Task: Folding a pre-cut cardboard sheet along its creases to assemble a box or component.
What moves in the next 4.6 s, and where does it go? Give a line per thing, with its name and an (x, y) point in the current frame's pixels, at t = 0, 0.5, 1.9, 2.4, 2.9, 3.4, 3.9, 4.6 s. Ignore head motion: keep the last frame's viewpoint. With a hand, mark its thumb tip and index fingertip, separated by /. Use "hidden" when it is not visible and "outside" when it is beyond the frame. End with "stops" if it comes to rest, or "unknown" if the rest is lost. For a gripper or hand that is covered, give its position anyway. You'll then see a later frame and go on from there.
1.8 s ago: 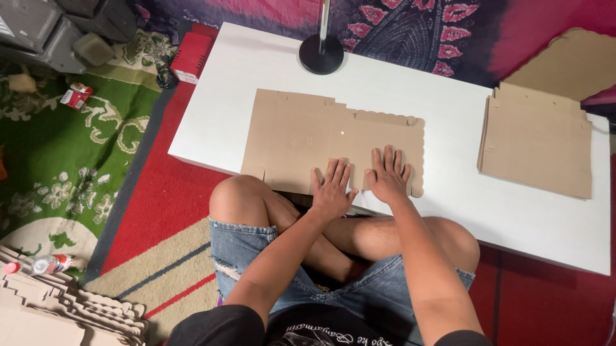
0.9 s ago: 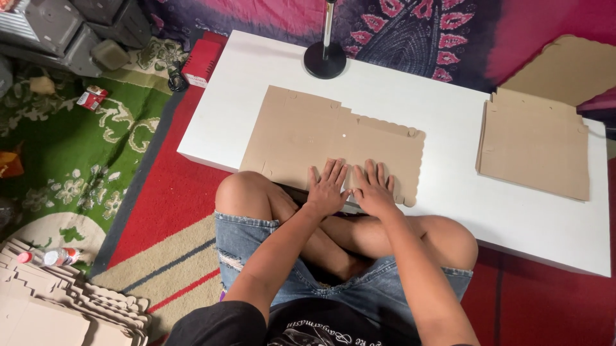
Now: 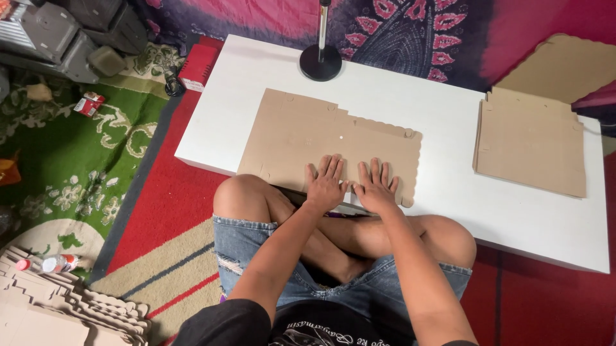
left hand: (348, 181)/(342, 161) (351, 191)/(341, 170) (356, 203)/(346, 179) (353, 186)/(344, 165) (353, 195)/(343, 172) (351, 193)/(338, 170) (348, 184)/(335, 164) (356, 199)/(344, 177)

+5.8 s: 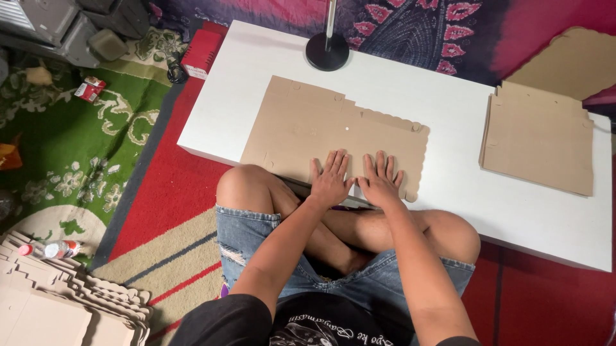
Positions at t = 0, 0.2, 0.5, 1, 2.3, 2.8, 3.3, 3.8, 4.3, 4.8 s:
left hand: (355, 179)/(347, 156) (354, 180)/(348, 157) (359, 195)/(352, 170) (353, 173)/(345, 151) (356, 190)/(345, 166) (353, 173)/(346, 152) (358, 192)/(350, 168) (358, 192)/(349, 167) (358, 178)/(351, 157) (358, 192)/(350, 169)

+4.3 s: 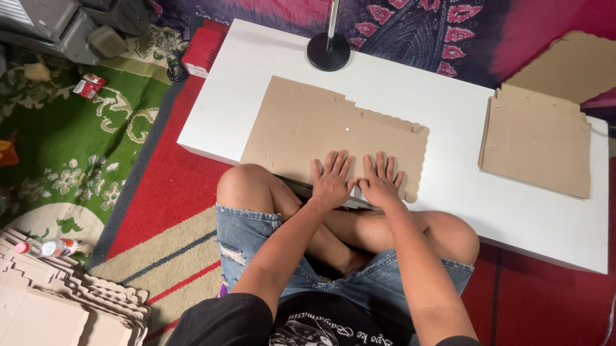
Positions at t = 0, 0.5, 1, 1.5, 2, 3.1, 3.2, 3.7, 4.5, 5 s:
left hand: (357, 179)/(350, 157) (358, 193)/(350, 170) (356, 177)/(348, 155) (359, 195)/(351, 170) (354, 176)/(346, 153) (356, 188)/(346, 163) (359, 194)/(348, 169) (354, 177)/(345, 155) (353, 176)/(344, 154) (359, 192)/(352, 168)

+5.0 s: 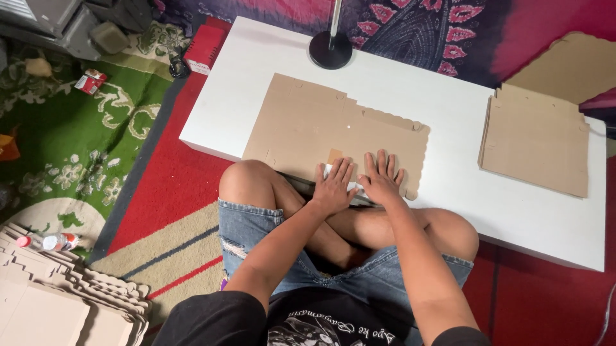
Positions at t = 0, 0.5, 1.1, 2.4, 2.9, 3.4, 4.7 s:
left hand: (359, 189)/(352, 166) (360, 192)/(351, 167) (361, 180)/(345, 158) (355, 176)/(343, 155) (354, 188)/(345, 162) (349, 169)/(338, 149) (358, 187)/(347, 165)

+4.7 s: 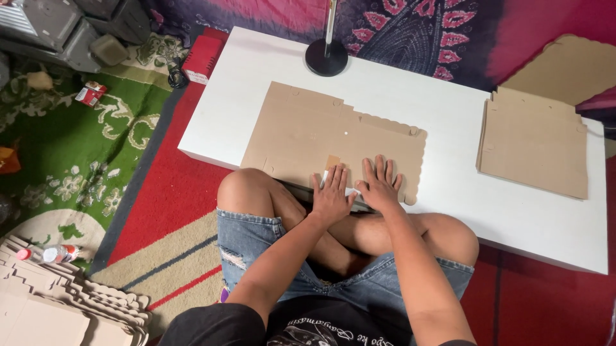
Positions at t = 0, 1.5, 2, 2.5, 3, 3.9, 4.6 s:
left hand: (357, 193)/(346, 171) (355, 186)/(345, 165) (355, 192)/(346, 168) (353, 184)/(342, 162) (354, 186)/(344, 164) (349, 182)/(339, 161) (346, 176)/(335, 156)

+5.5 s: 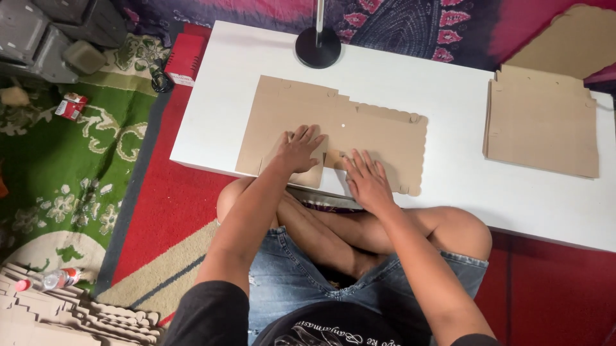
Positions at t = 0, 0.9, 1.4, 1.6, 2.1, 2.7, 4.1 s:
left hand: (319, 161)/(323, 136) (319, 148)/(317, 122) stops
right hand: (349, 181)/(344, 158) (323, 182)/(327, 160) (312, 172)/(317, 149) (318, 181)/(323, 159) (315, 171)/(320, 148) (320, 181)/(326, 158) (321, 182)/(326, 161)

